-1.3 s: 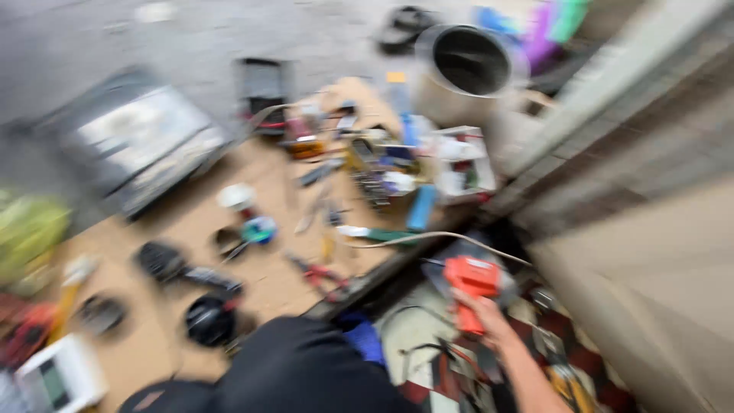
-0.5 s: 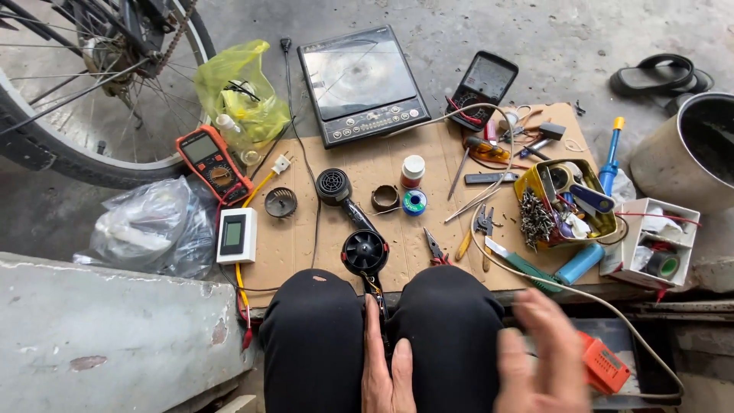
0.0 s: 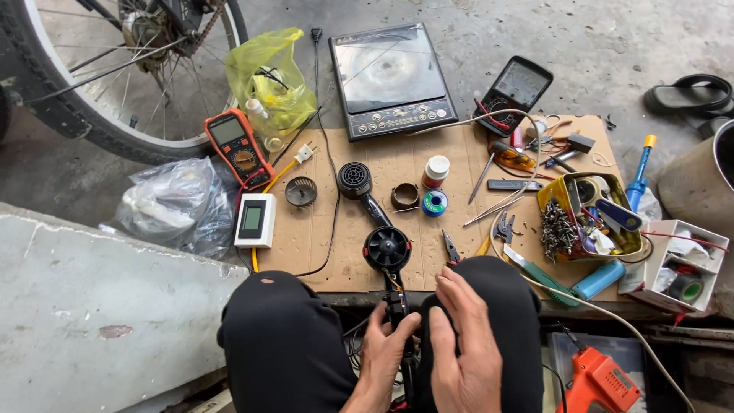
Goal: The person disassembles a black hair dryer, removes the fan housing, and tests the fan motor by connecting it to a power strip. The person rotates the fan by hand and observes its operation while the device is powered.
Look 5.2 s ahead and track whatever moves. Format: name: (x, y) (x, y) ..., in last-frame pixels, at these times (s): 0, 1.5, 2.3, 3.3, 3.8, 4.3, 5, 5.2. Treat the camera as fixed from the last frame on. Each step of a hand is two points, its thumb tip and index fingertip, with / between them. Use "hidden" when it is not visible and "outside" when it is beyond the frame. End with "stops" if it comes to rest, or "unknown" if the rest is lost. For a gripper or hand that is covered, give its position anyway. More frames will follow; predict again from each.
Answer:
black hair dryer body with exposed fan: (388, 254) (361, 296) (354, 293) (359, 295) stops
left hand: (415, 317)/(396, 305) (319, 287)/(338, 283) (318, 288)/(337, 283) (321, 284)/(341, 279) (325, 284)/(350, 279) stops
right hand: (436, 311)/(438, 278) (370, 348)/(381, 313) (370, 305)/(376, 279) (366, 309)/(376, 278) (362, 316)/(375, 276) (362, 314)/(376, 301) (363, 312)/(379, 271) (364, 311)/(379, 290)

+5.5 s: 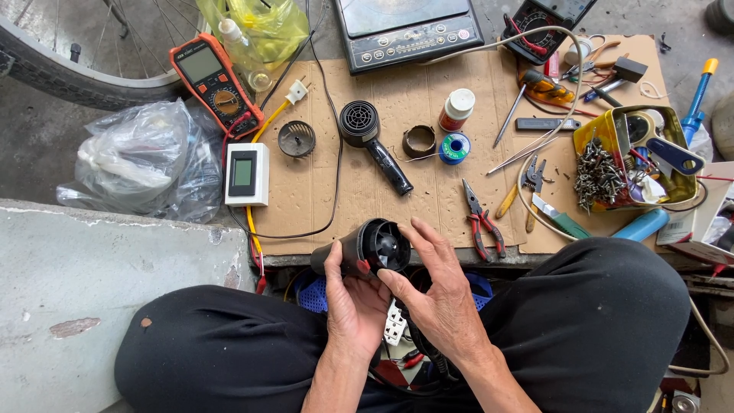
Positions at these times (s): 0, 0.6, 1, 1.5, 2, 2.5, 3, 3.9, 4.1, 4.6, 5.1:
black hair dryer body with exposed fan: (375, 250) (373, 248) (372, 247) (369, 250) (383, 221) (391, 208) (387, 213) stops
left hand: (337, 245)/(360, 238) (337, 245)/(357, 237) (334, 246)/(356, 241) (324, 248)/(364, 246) (367, 256)/(401, 246) (383, 256)/(405, 233) (394, 260)/(404, 241) (399, 262)/(393, 243) (401, 261)/(394, 243) (402, 270)/(397, 243) (406, 274)/(396, 242)
right hand: (385, 276)/(400, 227) (387, 275)/(405, 253) (400, 304)/(409, 269) (396, 325)/(399, 298) (402, 298)/(412, 268) (399, 300)/(399, 294) stops

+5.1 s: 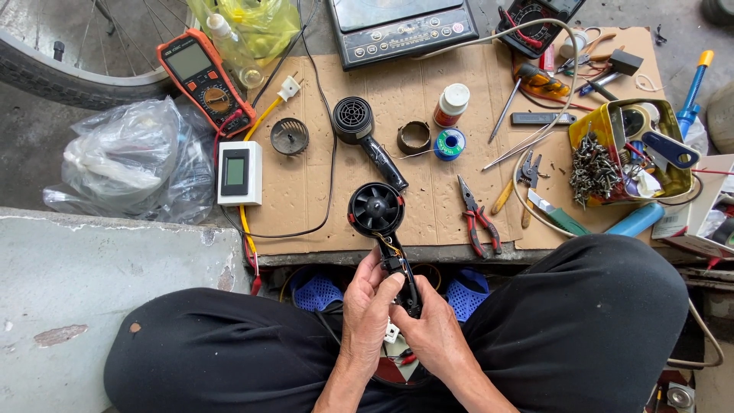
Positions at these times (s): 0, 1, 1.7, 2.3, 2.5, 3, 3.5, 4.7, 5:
black hair dryer body with exposed fan: (377, 216) (378, 216) (379, 217) (361, 213) (348, 207) (328, 211) (324, 185) (244, 138) (236, 144)
black power plug with cord: hidden hidden hidden hidden hidden hidden hidden (442, 284) (440, 258)
left hand: (399, 274)/(389, 242) (393, 266)/(388, 243) (393, 266)/(387, 245) (384, 269)/(379, 241) (382, 273)/(367, 240) (350, 272)/(352, 248) (347, 265)/(340, 232) (261, 241)/(260, 198) (262, 241)/(260, 199)
right hand: (389, 302)/(388, 293) (388, 302)/(391, 301) (388, 303)/(386, 288) (438, 271)/(434, 263) (440, 278)/(436, 278) (424, 314)/(413, 318) (437, 311)/(429, 310) (446, 295)/(439, 289) (435, 266)/(433, 258)

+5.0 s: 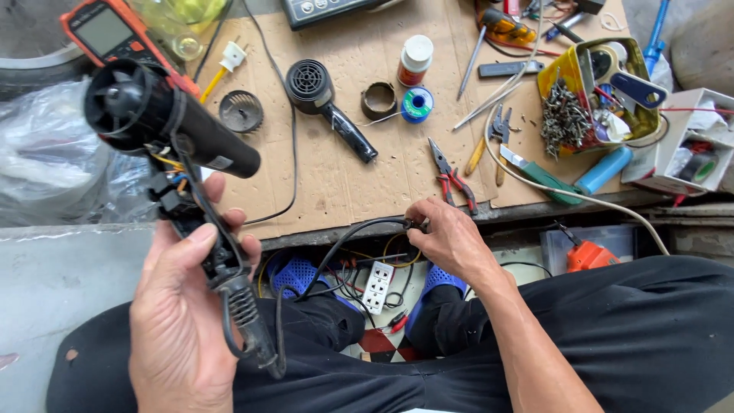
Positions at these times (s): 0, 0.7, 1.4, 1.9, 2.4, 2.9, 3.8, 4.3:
black hair dryer body with exposed fan: (155, 120) (206, 150) (70, 100) (60, 126) (243, 161) (239, 175) (273, 179) (263, 175)
black power plug with cord: (417, 226) (400, 249) (495, 189) (405, 245) (405, 259) (397, 264) (400, 262) (390, 266)
left hand: (207, 234)/(201, 185) (238, 249)/(239, 210) (101, 275)/(166, 230) (116, 306)/(137, 202) (269, 258)/(313, 241) (241, 228)/(321, 250) (293, 219)/(319, 233) (284, 223)/(305, 222)
right hand: (413, 235)/(411, 227) (397, 236)/(402, 227) (504, 172)/(529, 164) (416, 228)/(422, 219) (407, 267)/(399, 254) (413, 269)/(398, 255) (403, 266)/(397, 254) (392, 270)/(386, 263)

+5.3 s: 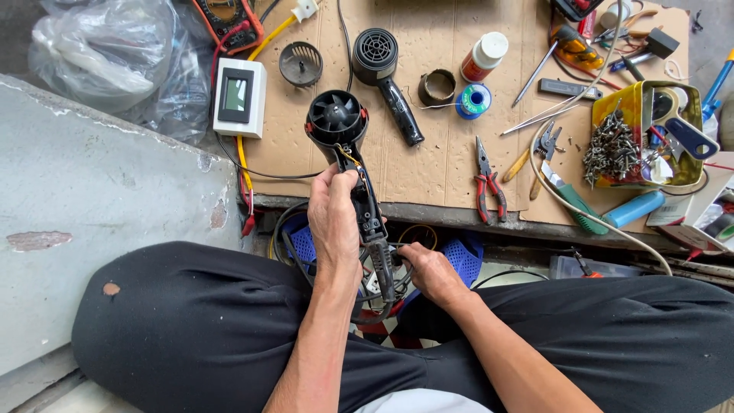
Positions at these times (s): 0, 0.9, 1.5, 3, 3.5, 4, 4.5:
black hair dryer body with exposed fan: (337, 126) (351, 127) (339, 124) (367, 142) (367, 151) stops
left hand: (350, 174)/(353, 165) (365, 180)/(361, 169) (355, 179)/(355, 167) (393, 197)/(393, 183) (398, 203)/(393, 190) (389, 202)/(389, 196) (396, 202)/(394, 193)
right hand: (406, 260)/(398, 252) (399, 274)/(391, 267) (397, 271)/(396, 267) (445, 222)/(450, 199) (399, 248)/(426, 202) (401, 238)/(402, 231) (401, 240)/(406, 212)

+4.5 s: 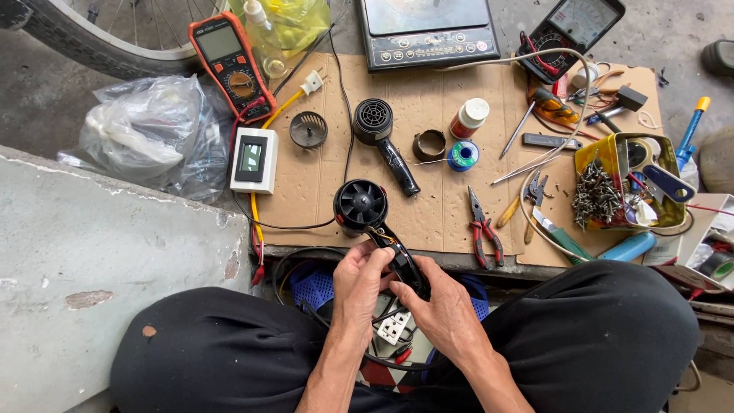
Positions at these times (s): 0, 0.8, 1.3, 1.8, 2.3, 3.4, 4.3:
black hair dryer body with exposed fan: (362, 211) (370, 209) (376, 204) (372, 206) (373, 207) (368, 210) (359, 221)
left hand: (389, 251)/(388, 243) (381, 255)/(390, 241) (390, 257)/(398, 247) (386, 254)/(397, 251) (388, 257)/(399, 251) (383, 260)/(400, 257) (372, 269)/(396, 266)
right hand: (395, 286)/(400, 260) (405, 295)/(399, 244) (408, 287)/(401, 241) (408, 289)/(400, 243) (408, 291)/(400, 246) (405, 294)/(397, 252) (402, 298)/(391, 263)

